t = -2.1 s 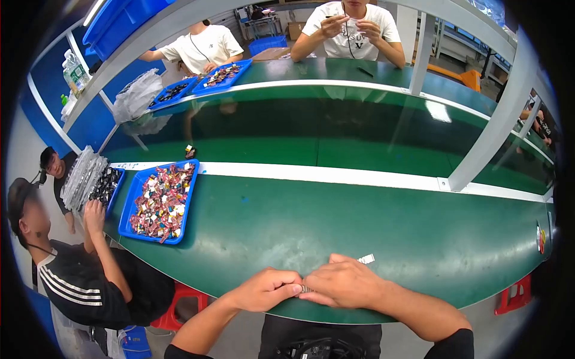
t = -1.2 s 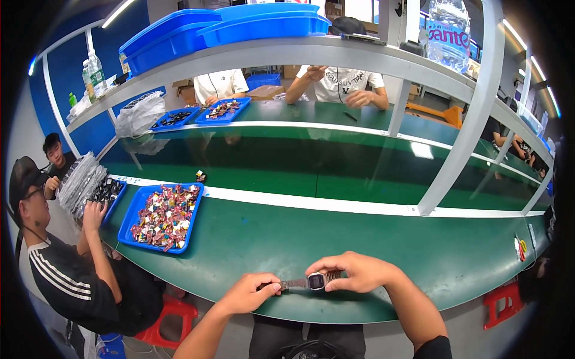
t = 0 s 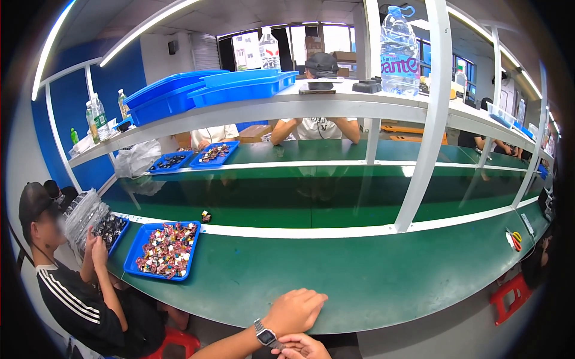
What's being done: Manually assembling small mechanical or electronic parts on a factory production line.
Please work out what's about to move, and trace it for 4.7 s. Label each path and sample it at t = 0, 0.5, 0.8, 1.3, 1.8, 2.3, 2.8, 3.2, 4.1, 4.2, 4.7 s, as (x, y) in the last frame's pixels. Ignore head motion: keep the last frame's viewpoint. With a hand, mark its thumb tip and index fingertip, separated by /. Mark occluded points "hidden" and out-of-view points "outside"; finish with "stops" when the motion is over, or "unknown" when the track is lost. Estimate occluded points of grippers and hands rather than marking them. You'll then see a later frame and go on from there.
silver metal-band digital watch: (267, 337) hidden hidden hidden outside (223, 337) (215, 329) (208, 334) (262, 339) (260, 333) (308, 319)
left hand: (319, 305)/(322, 299) outside outside outside (308, 353)/(312, 350) (270, 289)/(277, 285) (247, 273)/(255, 271) (246, 277)/(254, 275) (307, 308)/(311, 303) (305, 301)/(312, 295) (306, 324)/(322, 327)
right hand: (282, 349)/(277, 340) outside outside outside outside/(261, 351) (247, 342)/(249, 338) (239, 338)/(235, 334) (233, 341)/(235, 341) (260, 350)/(264, 342) (273, 347)/(279, 340) (329, 313)/(336, 306)

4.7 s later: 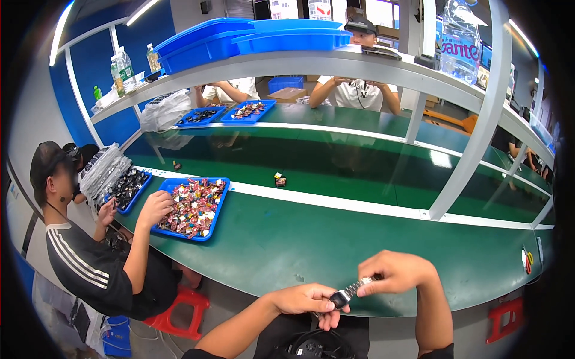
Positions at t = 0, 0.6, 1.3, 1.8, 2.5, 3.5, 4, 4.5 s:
silver metal-band digital watch: (339, 299) (241, 232) (233, 230) (238, 228) stops
small black module with circuit board: (280, 180) (280, 180) (319, 210) (341, 241) (343, 218) (349, 219) stops
left hand: (334, 303)/(347, 308) (250, 239)/(247, 240) (242, 233)/(231, 236) (256, 224)/(249, 212) (333, 230)/(339, 220) (335, 234)/(342, 221) (333, 230)/(338, 221) (331, 226)/(337, 219)
right hand: (360, 294)/(367, 288) (284, 194)/(301, 189) (323, 219)/(325, 212) (336, 243)/(332, 239) (347, 243)/(341, 236) (341, 234)/(343, 232) (339, 237)/(340, 230) (340, 235)/(340, 230)

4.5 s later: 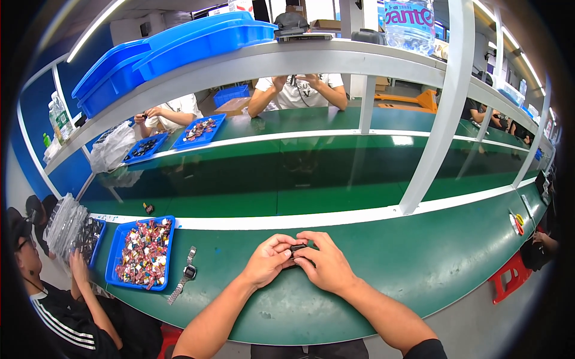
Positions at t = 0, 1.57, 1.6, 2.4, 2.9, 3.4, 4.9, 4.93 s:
small black module with circuit board: (297, 251) (299, 251) (299, 251) (297, 251) (295, 253) (295, 245) (321, 206) (321, 206)
small black module with circuit board: (149, 209) (149, 209) (149, 209) (149, 209) (149, 209) (149, 209) (233, 205) (240, 208)
left hand: (289, 251)/(294, 241) (286, 253)/(285, 243) (286, 253)/(285, 243) (289, 249)/(293, 239) (292, 251)/(295, 242) (289, 239)/(289, 232) (224, 201)/(225, 194) (235, 205)/(236, 199)
right hand: (300, 259)/(299, 253) (297, 259)/(294, 251) (297, 259)/(294, 251) (301, 253)/(299, 246) (302, 254)/(299, 250) (300, 250)/(298, 242) (324, 239)/(328, 235) (326, 239)/(329, 234)

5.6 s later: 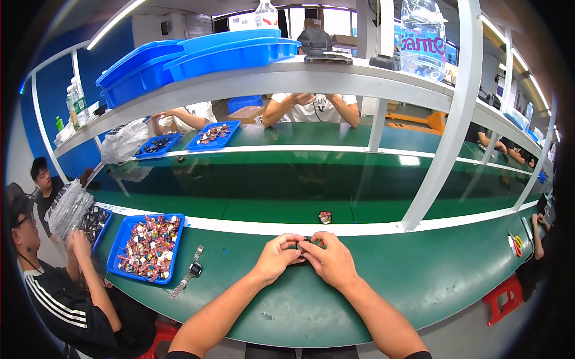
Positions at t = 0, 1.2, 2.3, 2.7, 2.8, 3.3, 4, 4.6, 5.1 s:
small black module with circuit board: (301, 247) (298, 245) (318, 251) (325, 252) (324, 252) (318, 256) (317, 251) stops
left hand: (299, 251)/(302, 238) (297, 251)/(300, 238) (299, 253)/(305, 245) (301, 255)/(306, 245) (302, 256)/(307, 246) (303, 257)/(309, 251) (301, 255)/(306, 246) (299, 253)/(304, 246) (297, 254)/(301, 247)
right hand: (308, 255)/(304, 245) (311, 260)/(304, 255) (308, 258)/(309, 254) (310, 260)/(311, 256) (311, 260)/(312, 257) (313, 261)/(311, 258) (310, 261)/(309, 256) (309, 261)/(307, 253) (307, 261)/(305, 253)

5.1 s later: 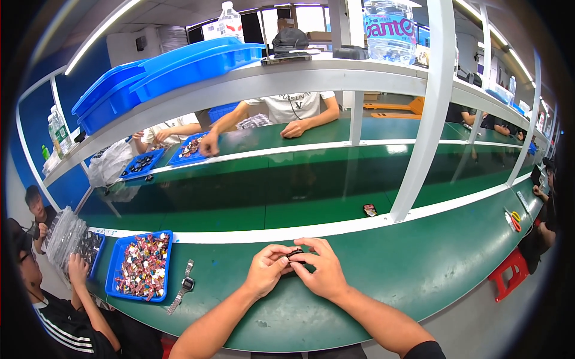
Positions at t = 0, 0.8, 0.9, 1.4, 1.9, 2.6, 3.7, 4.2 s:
small black module with circuit board: (295, 256) (296, 254) (297, 253) (296, 253) (293, 258) (284, 263) (317, 209) (331, 204)
left hand: (285, 258)/(288, 251) (285, 258)/(288, 250) (285, 258)/(289, 249) (286, 256)/(289, 248) (288, 256)/(292, 247) (294, 251)/(297, 243) (193, 291)/(183, 278) (195, 291)/(187, 280)
right hand: (296, 265)/(292, 257) (296, 265)/(293, 257) (296, 264)/(293, 257) (297, 262)/(293, 255) (299, 260)/(299, 255) (298, 259)/(300, 254) (322, 210)/(326, 199) (334, 203)/(333, 198)

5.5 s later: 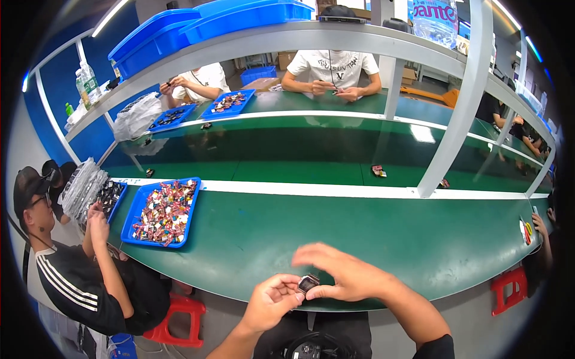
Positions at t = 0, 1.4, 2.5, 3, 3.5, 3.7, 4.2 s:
silver metal-band digital watch: (308, 285) (253, 332) outside outside (197, 334) (196, 333) (203, 329)
left hand: (297, 293)/(296, 277) (307, 301)/(313, 294) outside (297, 329)/(302, 325) (253, 283)/(256, 277) (249, 280)/(253, 276) (246, 280)/(249, 276)
right hand: (307, 293)/(298, 255) (279, 355)/(273, 348) outside (252, 356)/(251, 351) (221, 339)/(218, 334) (221, 342)/(216, 333) (228, 335)/(225, 332)

